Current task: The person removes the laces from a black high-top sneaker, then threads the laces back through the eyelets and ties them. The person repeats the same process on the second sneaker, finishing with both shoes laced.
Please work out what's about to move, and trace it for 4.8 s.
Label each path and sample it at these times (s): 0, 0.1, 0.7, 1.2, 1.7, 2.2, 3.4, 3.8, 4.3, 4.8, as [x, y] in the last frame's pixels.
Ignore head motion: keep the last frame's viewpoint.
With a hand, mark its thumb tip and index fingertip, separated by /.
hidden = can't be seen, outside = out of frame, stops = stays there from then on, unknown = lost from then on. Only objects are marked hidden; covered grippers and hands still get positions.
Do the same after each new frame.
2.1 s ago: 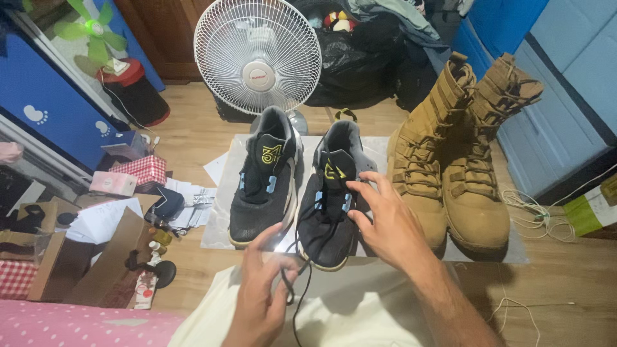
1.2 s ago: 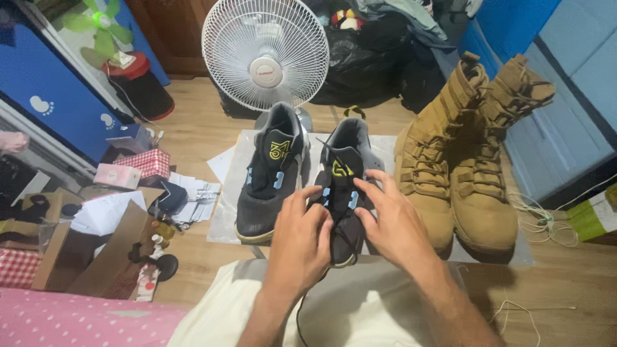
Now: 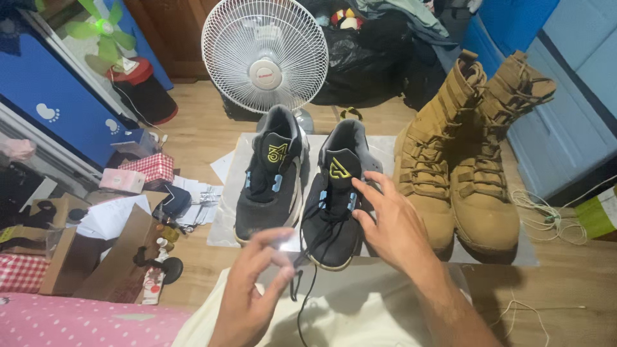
black sneaker with yellow triangular logo: [336, 196] [336, 197] [341, 194] [341, 193] [337, 185] [340, 186] [338, 183] [335, 184] [336, 185] [337, 189]
black shoelace: [308, 253] [313, 252] [342, 217] [332, 223] [321, 212] [331, 218] [320, 221] [325, 218] [324, 234] [328, 236]
left hand: [292, 269]/[288, 271] [305, 269]/[299, 271] [346, 220]/[343, 219] [331, 243]/[328, 240] [303, 207]/[315, 188] [325, 218]/[330, 188] [320, 220]/[323, 188] stops
right hand: [357, 215]/[355, 180] [356, 213]/[355, 180] [356, 216]/[356, 182] [357, 211]/[357, 180] [332, 205]/[335, 201] [342, 230]/[345, 223] [320, 211]/[332, 207] [336, 215]/[339, 214] [329, 222]/[343, 223] [343, 245]/[349, 246]

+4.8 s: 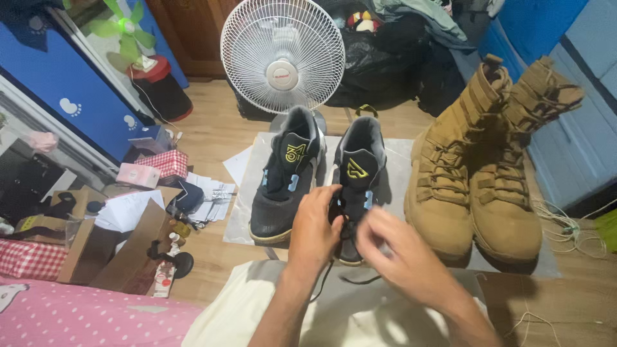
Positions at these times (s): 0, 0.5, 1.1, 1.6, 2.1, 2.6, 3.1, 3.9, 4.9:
black shoelace: [347, 236] [361, 256] [350, 228] [348, 222] [371, 238] [363, 253] [375, 272] [366, 200] [363, 124]
left hand: [342, 219]/[338, 185] [340, 219]/[340, 185] [343, 215]/[346, 184] [342, 210]/[346, 184] [344, 218]/[332, 183] [362, 293]/[347, 275] [390, 343]/[402, 340] [357, 196]/[359, 187] [370, 113]/[371, 125]
right hand: [362, 246]/[367, 247] [342, 222]/[356, 221] [351, 216]/[357, 215] [351, 215]/[354, 211] [383, 215]/[385, 213] [381, 274]/[383, 266] [388, 274]/[385, 258] [425, 223]/[409, 220] [384, 113]/[382, 109]

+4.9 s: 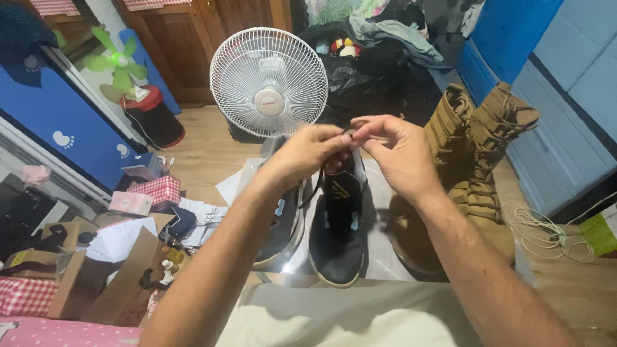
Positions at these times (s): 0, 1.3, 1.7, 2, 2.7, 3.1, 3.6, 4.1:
black sneaker with yellow 34 logo: [285, 208] [285, 208] [285, 208] [285, 208] [285, 208] [274, 207] [278, 205] [271, 191]
black shoelace: [342, 149] [360, 164] [363, 169] [358, 168] [354, 177] [351, 177] [341, 176] [338, 193]
left hand: [348, 139]/[350, 149] [349, 158]/[347, 158] [357, 170]/[353, 166] [355, 172]/[338, 176] [288, 138]/[283, 127] [303, 185]/[257, 150] [295, 185]/[262, 177] [285, 161]/[249, 151]
right hand: [360, 140]/[357, 136] [385, 238]/[379, 223] [380, 228]/[381, 208] [376, 185]/[384, 148] [366, 169]/[365, 160] [360, 164]/[361, 161] [350, 160]/[341, 160] [350, 191]/[350, 172]

